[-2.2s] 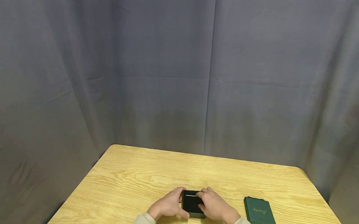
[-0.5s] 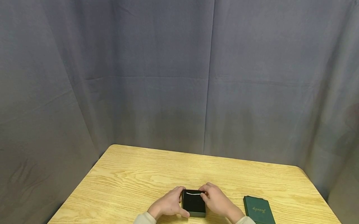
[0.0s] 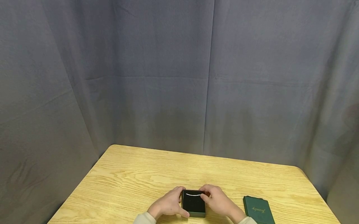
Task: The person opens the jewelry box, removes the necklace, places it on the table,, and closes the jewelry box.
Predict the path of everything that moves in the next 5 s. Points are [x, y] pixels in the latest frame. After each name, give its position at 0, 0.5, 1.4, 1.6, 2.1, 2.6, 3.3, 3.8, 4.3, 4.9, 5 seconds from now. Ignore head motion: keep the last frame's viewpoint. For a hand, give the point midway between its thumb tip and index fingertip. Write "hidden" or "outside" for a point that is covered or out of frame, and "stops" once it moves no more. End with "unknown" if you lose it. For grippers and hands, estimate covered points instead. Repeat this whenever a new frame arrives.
black velvet insert pad: [194, 202] [193, 202] [194, 201] [194, 200] [195, 199] [197, 196] [198, 192] stops
thin silver necklace: [193, 195] [193, 195] [194, 194] [195, 193] [195, 190] [197, 188] [199, 184] stops
left hand: [189, 198] [189, 198] [189, 197] [189, 197] [189, 196] [189, 197] [188, 194] [189, 191] [190, 192] [193, 187] [194, 187]
right hand: [198, 189] [198, 190] [198, 188] [198, 187] [199, 185] [201, 183] [203, 179] stops

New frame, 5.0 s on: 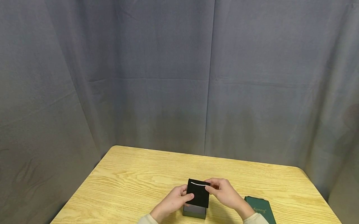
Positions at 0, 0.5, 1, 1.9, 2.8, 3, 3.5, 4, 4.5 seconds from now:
right hand: [203, 180] [203, 180] [203, 179] [204, 181] [207, 178] [207, 178] [208, 179] [208, 177] [206, 173]

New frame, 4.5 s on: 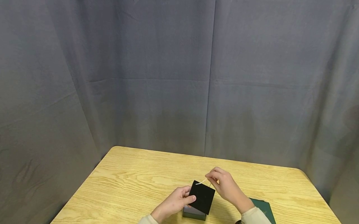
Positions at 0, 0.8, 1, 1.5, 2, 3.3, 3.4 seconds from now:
black velvet insert pad: [201, 197] [204, 204] [204, 204] [204, 205] [201, 201] stops
thin silver necklace: [203, 181] [203, 178] [203, 178] [209, 179] [212, 177] [224, 165] [226, 164]
right hand: [206, 174] [203, 169] [205, 168] [209, 167] [213, 163] [228, 145] [230, 145]

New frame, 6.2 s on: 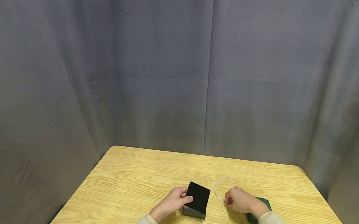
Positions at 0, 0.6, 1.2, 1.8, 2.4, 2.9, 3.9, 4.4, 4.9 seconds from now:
thin silver necklace: [217, 187] [217, 188] [225, 183] stops
right hand: [225, 201] [224, 201] [214, 188] [207, 183] [202, 184] [202, 183] [205, 183] stops

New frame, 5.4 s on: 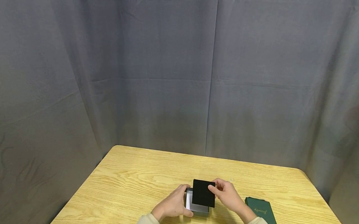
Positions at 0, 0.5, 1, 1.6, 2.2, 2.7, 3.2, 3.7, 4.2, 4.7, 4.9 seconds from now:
black velvet insert pad: [204, 194] [203, 194] [202, 196] [200, 201] stops
right hand: [207, 182] [207, 181] [206, 186] [202, 187] [202, 187] [201, 191] stops

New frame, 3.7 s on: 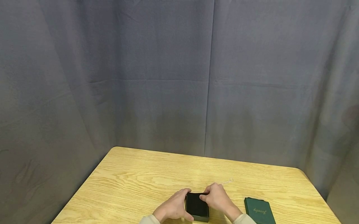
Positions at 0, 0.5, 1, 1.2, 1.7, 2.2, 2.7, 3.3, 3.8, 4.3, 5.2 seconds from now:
right hand: [200, 193] [200, 191] [200, 191] [201, 191] [200, 193] [201, 196] [200, 199] [200, 200] [200, 202] [199, 204] [202, 196]

